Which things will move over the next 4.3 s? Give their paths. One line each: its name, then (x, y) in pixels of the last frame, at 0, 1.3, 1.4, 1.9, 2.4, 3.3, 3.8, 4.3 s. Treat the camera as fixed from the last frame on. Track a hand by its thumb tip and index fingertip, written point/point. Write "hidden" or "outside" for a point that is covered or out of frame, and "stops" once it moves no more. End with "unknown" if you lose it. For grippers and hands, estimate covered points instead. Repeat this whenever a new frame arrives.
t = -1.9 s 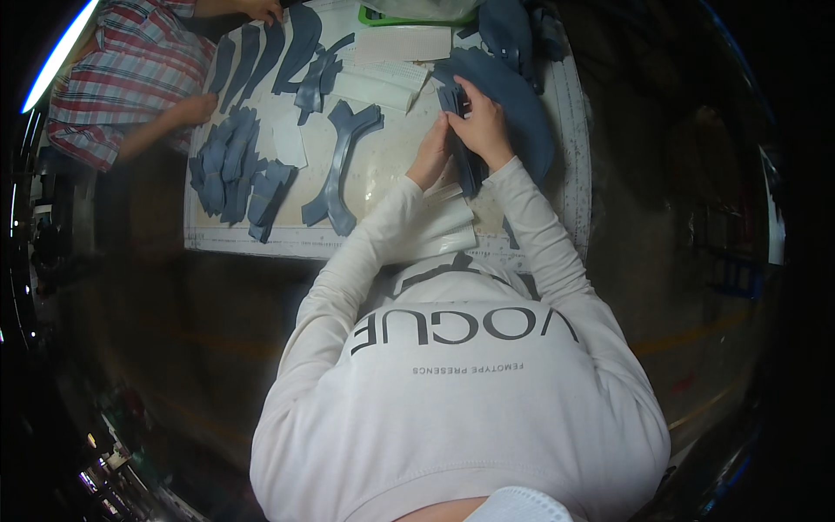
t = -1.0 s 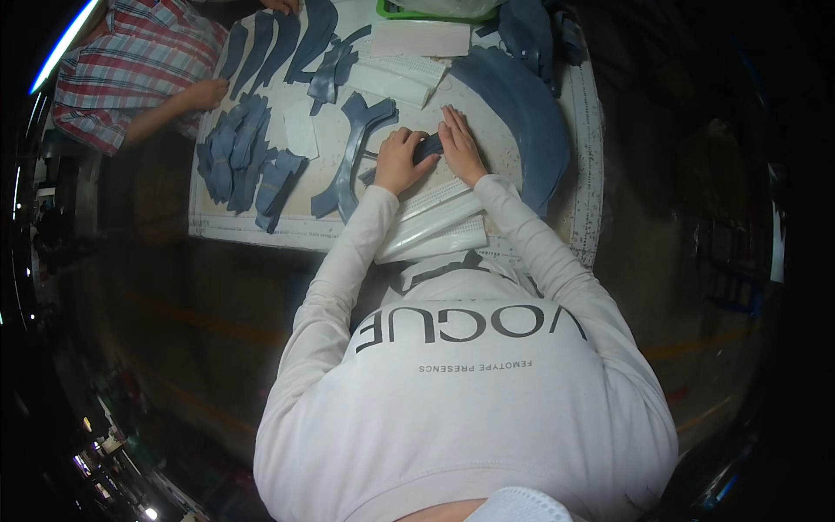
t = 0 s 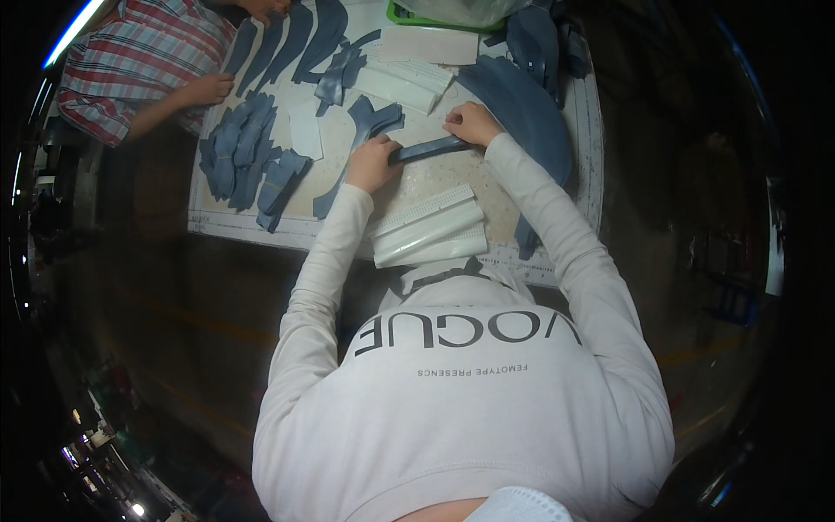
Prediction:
white sheet of small stickers: (402, 86) (395, 133) (404, 143) (411, 157) (420, 190) (426, 213) stops
left hand: (402, 165)/(399, 149) (356, 130)/(384, 117) (374, 129)/(387, 117) (332, 138)/(322, 129) (421, 181)/(415, 168) (428, 180)/(418, 189) (436, 183)/(436, 186) (438, 185)/(436, 188)
right hand: (442, 127)/(447, 119) (456, 146)/(444, 133) (456, 148)/(443, 140) (467, 148)/(461, 126) (451, 163)/(447, 146) (457, 171)/(457, 167) (452, 181)/(455, 177) (454, 179)/(456, 162)

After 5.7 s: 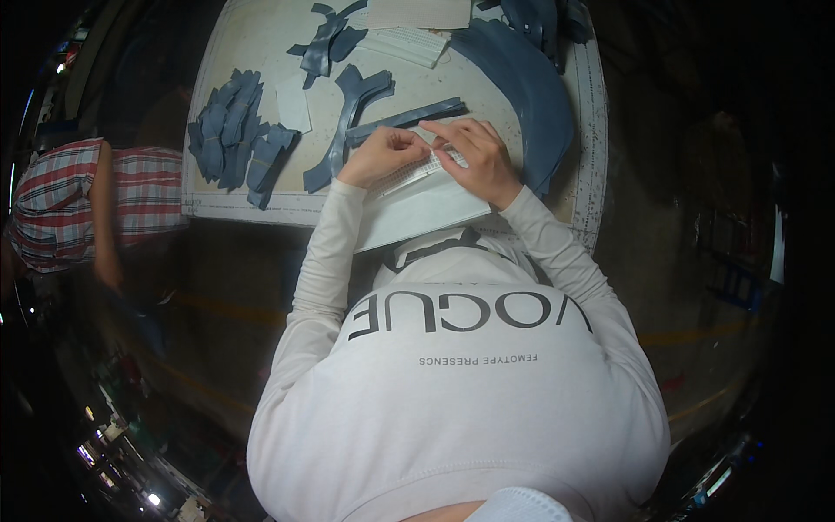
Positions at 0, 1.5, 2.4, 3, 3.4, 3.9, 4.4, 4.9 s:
white sheet of small stickers: (420, 200) (422, 200) (421, 200) (425, 202) (425, 198) (430, 172) stops
left hand: (425, 153)/(426, 158) (426, 163)/(429, 169) (422, 165)/(426, 168) (427, 170)/(431, 173) (431, 171)/(432, 172) (435, 127)/(432, 106) (451, 122)/(451, 102) (451, 121)/(449, 108)
right hand: (442, 151)/(426, 125) (447, 149)/(433, 113) (441, 157)/(429, 111) (440, 162)/(415, 120) (439, 159)/(408, 124) (469, 99)/(468, 94) (463, 108)/(465, 106) (465, 108)/(466, 105)

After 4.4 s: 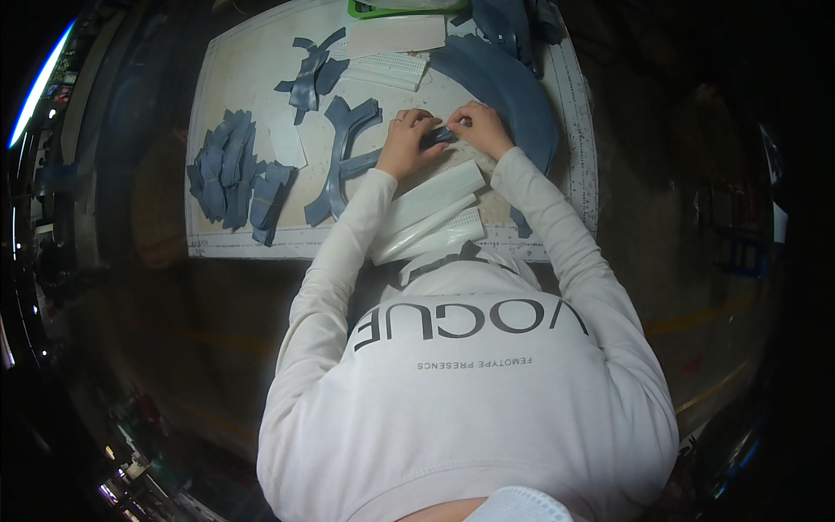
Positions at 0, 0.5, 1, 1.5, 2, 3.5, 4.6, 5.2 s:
right hand: (450, 126)/(452, 123) (452, 126)/(452, 123) (449, 133)/(447, 130) (451, 130)/(449, 98) (448, 130)/(438, 99) (457, 127)/(458, 95) (447, 129)/(441, 98) (446, 136)/(419, 99)

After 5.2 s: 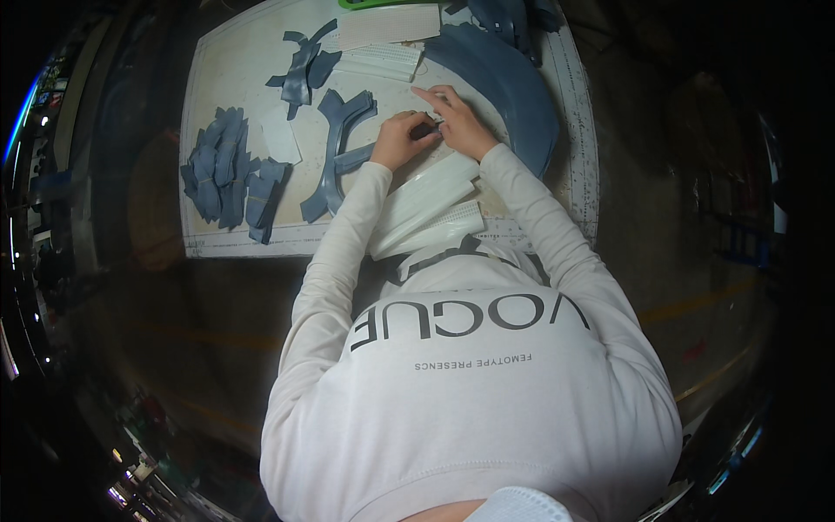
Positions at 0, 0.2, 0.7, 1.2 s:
right hand: (443, 126)/(414, 90) (448, 120)/(423, 82) (448, 120)/(429, 80) (450, 110)/(445, 82)

